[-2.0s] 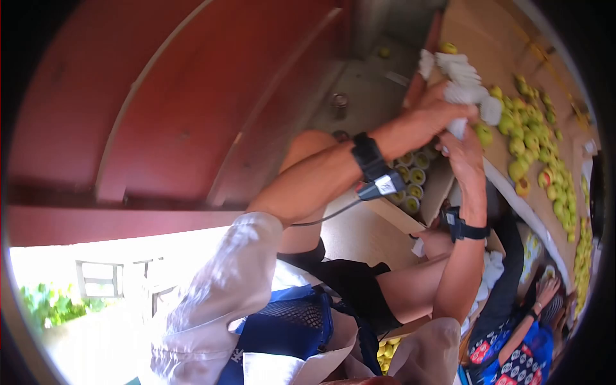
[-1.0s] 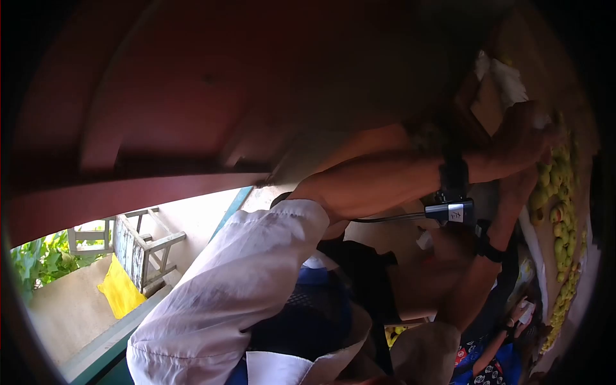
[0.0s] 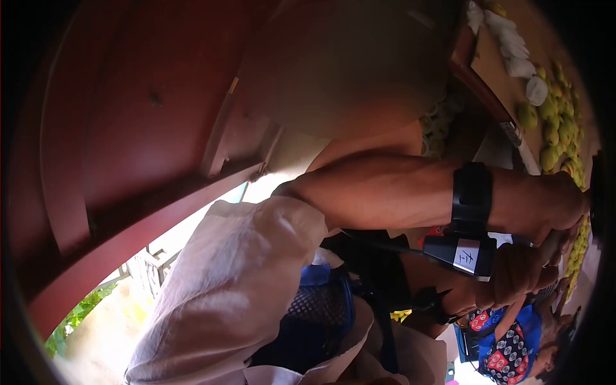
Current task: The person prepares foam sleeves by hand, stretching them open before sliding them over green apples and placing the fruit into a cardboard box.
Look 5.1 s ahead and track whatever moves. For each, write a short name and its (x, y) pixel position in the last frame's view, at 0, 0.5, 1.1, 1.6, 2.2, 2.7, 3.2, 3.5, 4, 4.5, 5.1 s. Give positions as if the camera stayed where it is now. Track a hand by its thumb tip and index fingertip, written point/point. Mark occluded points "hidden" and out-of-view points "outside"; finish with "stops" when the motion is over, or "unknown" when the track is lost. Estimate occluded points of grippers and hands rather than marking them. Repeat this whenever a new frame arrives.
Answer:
white foam net sleeve: (552, 246) (539, 200) (543, 177) (530, 105) (496, 35) (532, 68) (528, 93) (522, 93) stops
white foam net sleeve: (536, 90) (536, 90) (536, 90) (536, 90) (536, 90) (536, 90) (536, 90) (536, 90) (536, 90) (557, 133) (525, 153)
left hand: (571, 215)/(550, 223) (581, 169)/(566, 186) (587, 171)/(577, 158) (572, 126)/(570, 114) (523, 43)/(517, 32) (530, 86)/(532, 58) (523, 99)/(530, 85) (541, 89)/(542, 78) (550, 89)/(545, 76) (573, 145)/(572, 132) (545, 171)/(551, 165)
right hand: (553, 252)/(525, 280) (518, 198)/(512, 196) (533, 159)/(538, 150) (528, 185)/(536, 172) (532, 195)/(531, 186) (507, 181)/(502, 175) (511, 189)/(507, 183) (513, 190)/(510, 183) (506, 194)/(503, 189) (552, 196)/(557, 194) (545, 180)/(548, 176)

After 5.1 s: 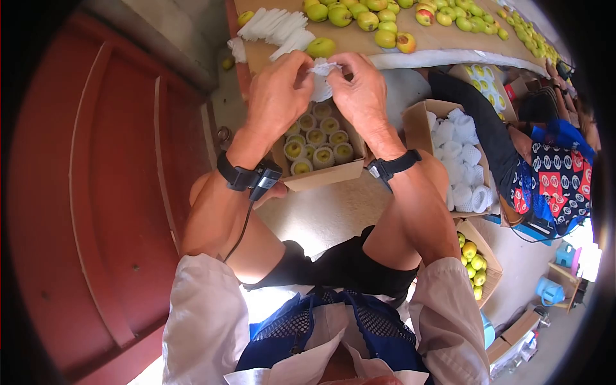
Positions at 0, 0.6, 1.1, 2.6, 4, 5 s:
white foam net sleeve: (321, 79) (320, 84) (316, 90) (302, 82) (283, 72) (297, 92)
left hand: (309, 76)/(307, 66) (296, 86)/(298, 74) (295, 89)/(298, 79) (283, 78)/(275, 74) (281, 76)/(276, 60) (278, 72)/(289, 72)
right hand: (331, 72)/(336, 63) (340, 65)/(329, 65) (326, 69)/(317, 72) (304, 93)/(310, 61) (315, 74)/(319, 80) (309, 96)/(304, 79)

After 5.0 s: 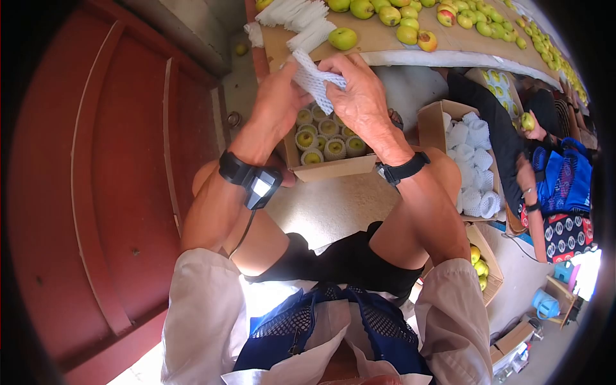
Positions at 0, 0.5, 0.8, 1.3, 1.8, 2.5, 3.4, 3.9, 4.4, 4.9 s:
white foam net sleeve: (316, 81) (298, 75) (305, 80) (294, 83) (281, 83) (271, 98) (287, 103) (252, 108) (244, 111) (255, 119)
white foam net sleeve: hidden hidden hidden hidden hidden (397, 170) (416, 87) (417, 157) (409, 330) (467, 284)
left hand: (298, 58)/(308, 59) (287, 59)/(299, 56) (296, 59)/(313, 58) (289, 50)/(309, 62) (277, 54)/(289, 61) (272, 75)/(274, 76) (313, 81)/(325, 84) (271, 84)/(283, 83) (250, 83)/(267, 76) (267, 94)/(285, 86)
right hand: (329, 85)/(326, 68) (311, 87)/(312, 72) (308, 95)/(300, 97) (300, 104)/(290, 111) (450, 68)/(435, 66) (394, 186)/(398, 177) (439, 90)/(428, 96) (443, 162)/(439, 176) (419, 335)/(414, 336) (484, 292)/(480, 287)

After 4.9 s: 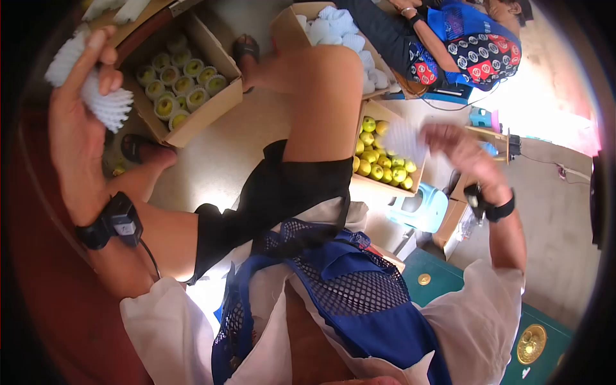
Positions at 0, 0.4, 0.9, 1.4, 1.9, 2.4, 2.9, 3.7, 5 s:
white foam net sleeve: (91, 82) (61, 96) (64, 99) (67, 91) (76, 79) (71, 96) (82, 87) (62, 97) (72, 84)
white foam net sleeve: (404, 141) outside (77, 48) (84, 50) (90, 45) (99, 42) (110, 30) (78, 55) (90, 43)
left hand: (97, 44)/(115, 30) (63, 55)/(78, 44) (65, 65)/(72, 62) (75, 50)/(82, 49) (91, 51)/(91, 46) (69, 62)/(78, 61) (100, 50)/(101, 55) (68, 58)/(73, 59) (84, 46)/(80, 49)
right hand: (427, 139)/(419, 138) outside (91, 32)/(93, 35) (104, 39)/(108, 35) (101, 36)/(107, 33) (131, 8)/(120, 19) outside/(127, 6) (91, 50)/(114, 20) (106, 52)/(101, 40)

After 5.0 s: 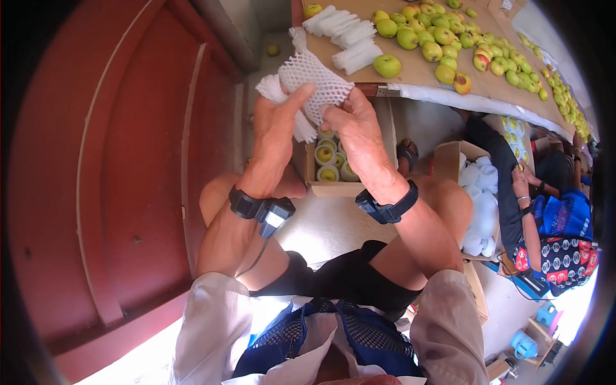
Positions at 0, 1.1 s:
white foam net sleeve: (316, 86) (331, 103)
left hand: (312, 86)/(305, 81) (318, 100)/(314, 86)

